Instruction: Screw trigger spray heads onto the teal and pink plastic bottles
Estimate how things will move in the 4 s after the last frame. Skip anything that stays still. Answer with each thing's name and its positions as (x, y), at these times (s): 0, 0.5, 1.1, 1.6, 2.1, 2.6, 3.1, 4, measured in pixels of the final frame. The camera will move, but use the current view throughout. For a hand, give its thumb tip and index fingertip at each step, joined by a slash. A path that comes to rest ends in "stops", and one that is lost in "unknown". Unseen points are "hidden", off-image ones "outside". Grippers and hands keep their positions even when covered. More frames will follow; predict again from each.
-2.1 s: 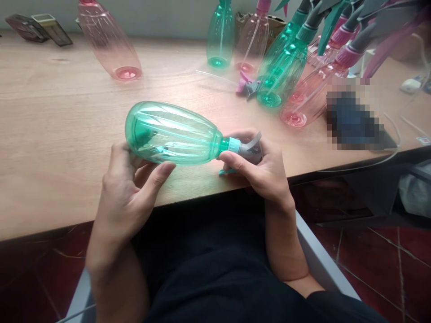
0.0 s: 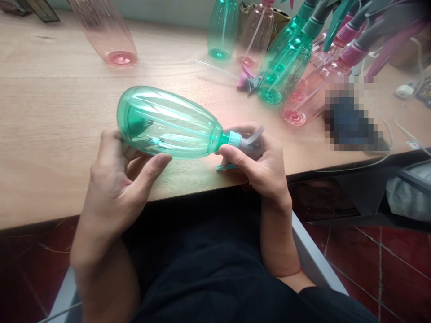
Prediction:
left hand: (171, 159)/(154, 136) (171, 159)/(153, 136) (171, 159)/(152, 137) (171, 157)/(152, 136) (177, 153)/(156, 130) (171, 156)/(142, 120) (171, 155)/(150, 139) (162, 157)/(149, 139)
right hand: (219, 151)/(225, 137) (218, 151)/(225, 136) (218, 151)/(226, 136) (219, 150)/(225, 136) (219, 150)/(224, 135) (220, 148)/(224, 132) (217, 149)/(221, 135) (215, 153)/(216, 140)

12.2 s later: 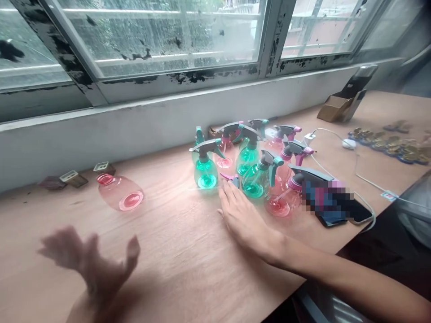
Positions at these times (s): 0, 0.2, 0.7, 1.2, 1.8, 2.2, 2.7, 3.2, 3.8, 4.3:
pink plastic bottle: (121, 192) (121, 192) (122, 195) (123, 195) (134, 198) (162, 221) (176, 309) outside outside outside
pink and grey trigger spray head: (230, 180) (230, 180) (228, 194) (219, 209) (201, 203) (192, 237) (238, 289) outside outside outside
left hand: (136, 228)/(82, 209) (132, 222)/(43, 215) (139, 206)/(99, 195) (134, 202)/(110, 186) (134, 206)/(125, 190) (151, 237)/(152, 210) outside/(143, 296) outside outside outside
right hand: (224, 207)/(219, 187) (228, 204)/(222, 186) (227, 217)/(223, 197) (217, 218)/(213, 206) (200, 203)/(198, 196) (185, 242)/(185, 230) (226, 278)/(223, 275) outside outside outside

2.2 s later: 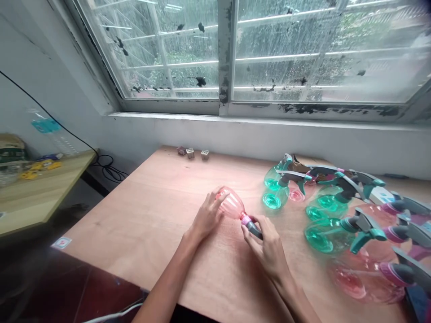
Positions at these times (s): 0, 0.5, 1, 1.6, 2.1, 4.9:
pink plastic bottle: (231, 204) (233, 259) (220, 284) (225, 314) (219, 285) (224, 262)
pink and grey trigger spray head: (253, 228) (279, 286) (269, 322) outside outside (261, 293)
left hand: (220, 208)/(229, 193) (226, 275)/(214, 237) (210, 308)/(200, 261) outside/(210, 268) outside/(206, 252) (222, 277)/(209, 239)
right hand: (246, 228)/(247, 220) (272, 272)/(265, 270) (260, 302)/(254, 305) outside outside/(255, 308) (244, 285)/(252, 279)

